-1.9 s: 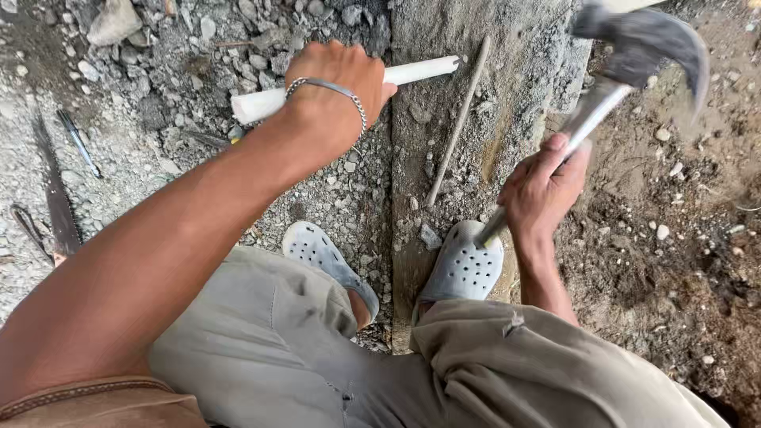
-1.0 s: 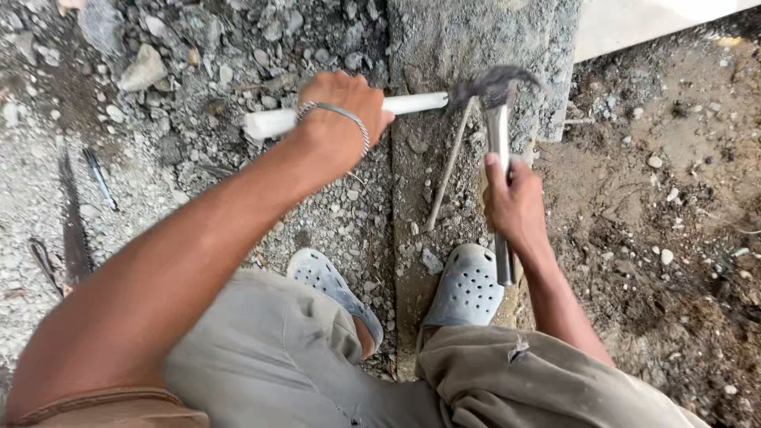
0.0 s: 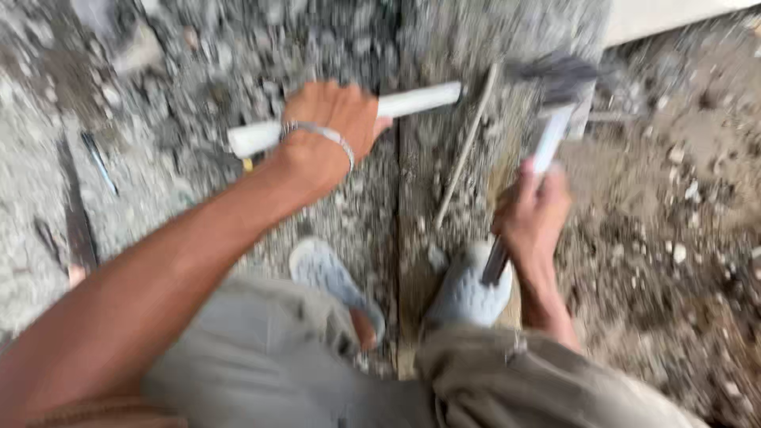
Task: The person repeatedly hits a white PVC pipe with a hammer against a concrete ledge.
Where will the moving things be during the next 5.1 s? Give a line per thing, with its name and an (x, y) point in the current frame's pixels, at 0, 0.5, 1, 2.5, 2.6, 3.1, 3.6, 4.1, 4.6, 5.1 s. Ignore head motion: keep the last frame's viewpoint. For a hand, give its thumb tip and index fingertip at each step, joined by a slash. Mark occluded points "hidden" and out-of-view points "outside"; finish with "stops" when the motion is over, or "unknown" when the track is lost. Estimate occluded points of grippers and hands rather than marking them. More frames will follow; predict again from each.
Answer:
white PVC pipe: (345, 115) (340, 100) (337, 110) (315, 119) (315, 118) (301, 126) (342, 109) (325, 93) (333, 115) (327, 113)
steel claw hammer: (541, 157) (610, 142) (572, 158) (514, 172) (482, 163) (455, 178) (544, 151) (574, 146) (555, 170) (482, 170)
left hand: (385, 126)/(350, 121) (379, 113)/(338, 113) (378, 118)/(337, 116) (367, 128)/(333, 131) (365, 124)/(331, 128) (362, 122)/(330, 120) (383, 111)/(354, 101) (372, 112)/(341, 106) (377, 111)/(335, 120) (375, 110)/(335, 117)
right hand: (529, 161)/(520, 173) (591, 154)/(577, 158) (530, 165)/(523, 167) (506, 174)/(494, 186) (474, 163)/(484, 171) (448, 170)/(454, 182) (532, 151)/(523, 161) (531, 170)/(518, 179) (518, 163)/(533, 152) (473, 172)/(472, 184)

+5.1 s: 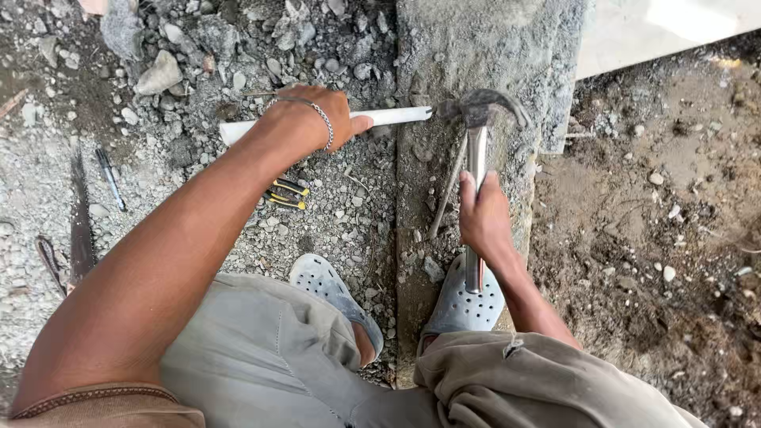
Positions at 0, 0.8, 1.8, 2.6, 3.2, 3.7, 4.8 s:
white PVC pipe: (326, 124) (332, 139) (330, 133) (248, 148) (371, 101) (357, 117) (320, 84)
steel claw hammer: (477, 176) (499, 182) (488, 178) (419, 197) (550, 193) (480, 128) (514, 243)
left hand: (371, 120)/(334, 128) (368, 140)/(325, 154) (368, 138)/(323, 145) (306, 148)/(267, 154) (368, 112)/(355, 101) (360, 113)/(354, 110) (363, 90)/(342, 83)
right hand: (468, 178)/(468, 190) (487, 187)/(488, 195) (481, 184)/(495, 184) (416, 200)/(425, 205) (541, 192)/(527, 206) (481, 135)/(497, 142) (498, 247)/(509, 251)

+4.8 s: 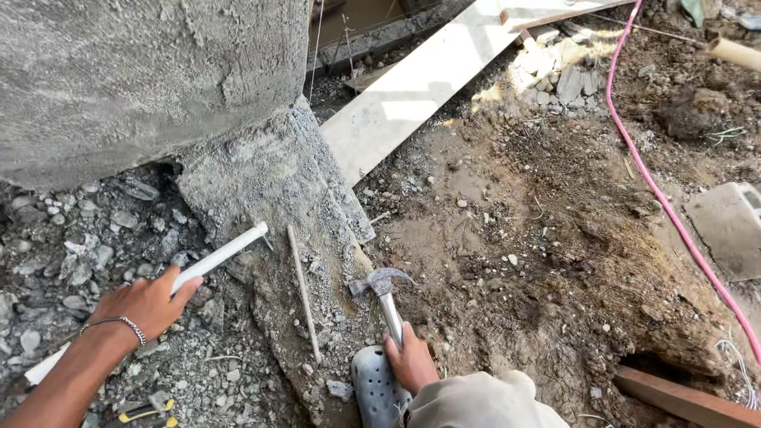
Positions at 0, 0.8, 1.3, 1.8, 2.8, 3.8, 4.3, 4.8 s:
white PVC pipe: (149, 300) (161, 299) (159, 294) (159, 288) (167, 280) (162, 295) (157, 301) (162, 315)
steel claw hammer: (395, 327) (397, 328) (398, 331) (398, 330) (389, 329) (412, 322) (411, 327) (419, 324)
left hand: (194, 283)/(173, 286) (201, 282)/(183, 285) (202, 279)/(186, 268) (201, 277)/(184, 282) (183, 276)/(159, 286) (197, 290)/(178, 282) (175, 298)/(160, 296) (190, 299)/(173, 305)
right hand: (385, 338)/(396, 336) (394, 344)/(400, 333) (393, 346)/(400, 341) (392, 346)/(400, 343) (384, 345)/(394, 337) (404, 345)/(416, 338) (402, 347)/(410, 344) (407, 346)/(419, 344)

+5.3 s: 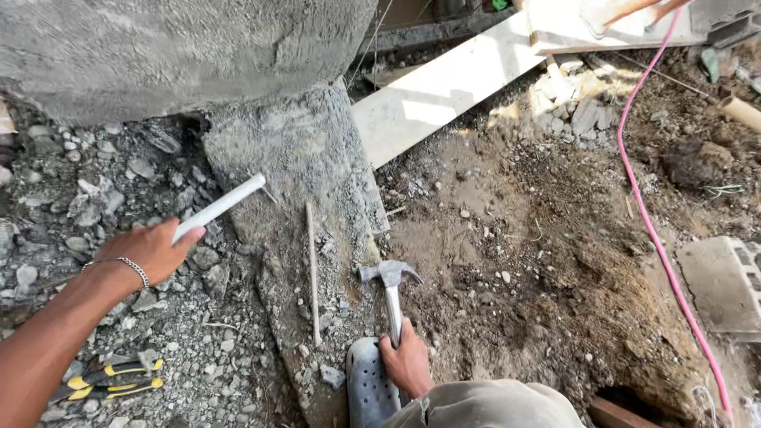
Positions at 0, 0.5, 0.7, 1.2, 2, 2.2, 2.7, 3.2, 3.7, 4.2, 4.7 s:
white PVC pipe: (167, 240) (159, 237) (145, 251) (144, 232) (165, 276) (183, 288) (186, 285) (215, 281) (159, 283) (175, 279) (205, 261)
steel claw hammer: (395, 321) (398, 311) (392, 330) (402, 313) (415, 308) (411, 308) (419, 234) (406, 314) (383, 247) (374, 227) (395, 306)
left hand: (197, 233)/(174, 242) (190, 234)/(167, 242) (191, 238)/(163, 249) (179, 233)/(151, 247) (221, 267)/(206, 269) (217, 279)/(204, 288) (202, 294)/(183, 301) (234, 270)/(218, 282) (186, 277)/(159, 288) (202, 282)/(174, 295) (225, 256)/(202, 260)
right hand: (384, 333)/(396, 329) (389, 330)/(402, 321) (386, 331)/(401, 318) (393, 334)/(394, 331) (408, 323)/(413, 320) (407, 323)/(412, 319) (409, 245)/(413, 257) (406, 321)/(413, 320) (379, 250)/(390, 256) (364, 232)/(370, 241) (383, 301)/(393, 299)

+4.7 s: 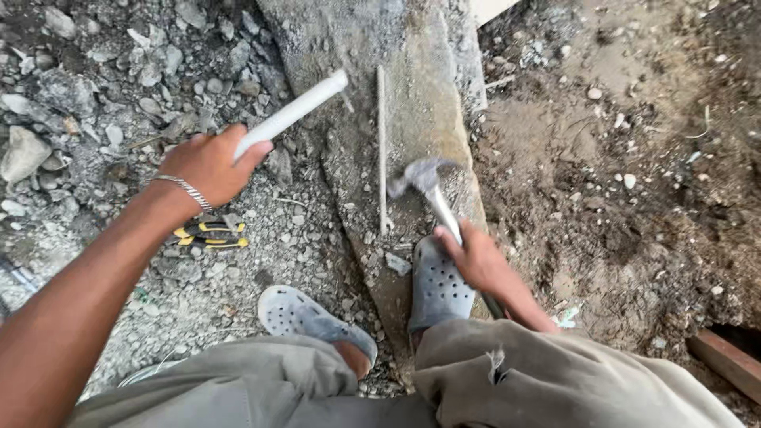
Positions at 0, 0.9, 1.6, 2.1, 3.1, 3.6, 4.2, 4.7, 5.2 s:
white PVC pipe: (244, 147) (168, 153) (228, 155) (220, 156) (217, 152) (218, 157) (227, 168) (230, 156) (211, 153)
steel claw hammer: (449, 226) (478, 224) (472, 162) (474, 170) (419, 172) (449, 155) (467, 155) (400, 174) (394, 172)
left hand: (264, 144)/(242, 144) (232, 142)/(210, 144) (273, 158)/(252, 147) (269, 149)/(242, 140) (264, 149)/(237, 145) (265, 155)/(240, 143) (274, 159)/(254, 148) (266, 157)/(258, 153) (255, 153)/(244, 151)
right hand: (437, 219)/(449, 216) (474, 248)/(478, 241) (452, 193)/(436, 198) (423, 190)/(424, 196) (414, 179)/(417, 198) (427, 178)/(425, 188) (426, 162)/(422, 184) (407, 172)/(406, 193) (398, 177)/(395, 201)

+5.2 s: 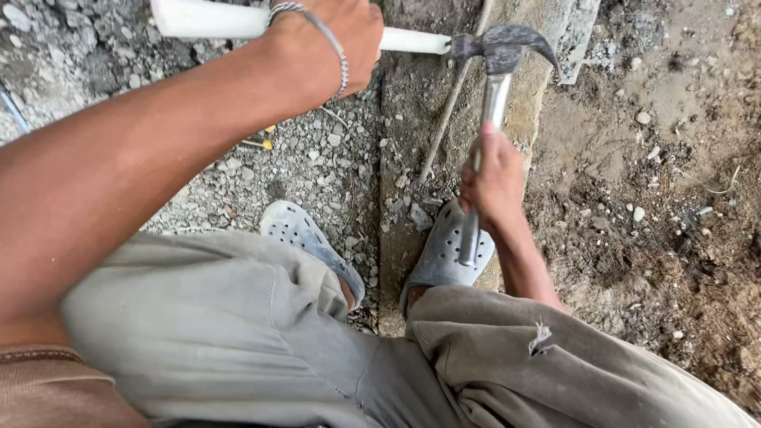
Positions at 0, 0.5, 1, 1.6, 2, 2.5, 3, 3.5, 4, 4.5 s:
white PVC pipe: (309, 30) (344, 48) (333, 46) (321, 48) (325, 55) (328, 53) (329, 44) (326, 49) (331, 40) (322, 26)
steel claw hammer: (489, 128) (673, 146) (649, 110) (508, 88) (516, 106) (567, 98) (531, 100) (549, 95) (556, 106) (561, 92)
left hand: (355, 49)/(344, 43) (375, 57)/(351, 39) (367, 57)/(336, 49) (361, 44)/(327, 35) (367, 47)/(338, 39) (373, 59)/(349, 50) (373, 39)/(361, 32) (368, 45)/(359, 29) (381, 44)/(369, 45) (370, 34)/(355, 33)
right hand: (491, 136)/(476, 160) (688, 142)/(616, 153) (584, 122)/(561, 135) (525, 105)/(520, 133) (516, 106)/(509, 129) (536, 116)/(515, 141) (550, 97)/(527, 117) (544, 98)/(517, 128) (551, 100)/(524, 122) (547, 112)/(522, 130)

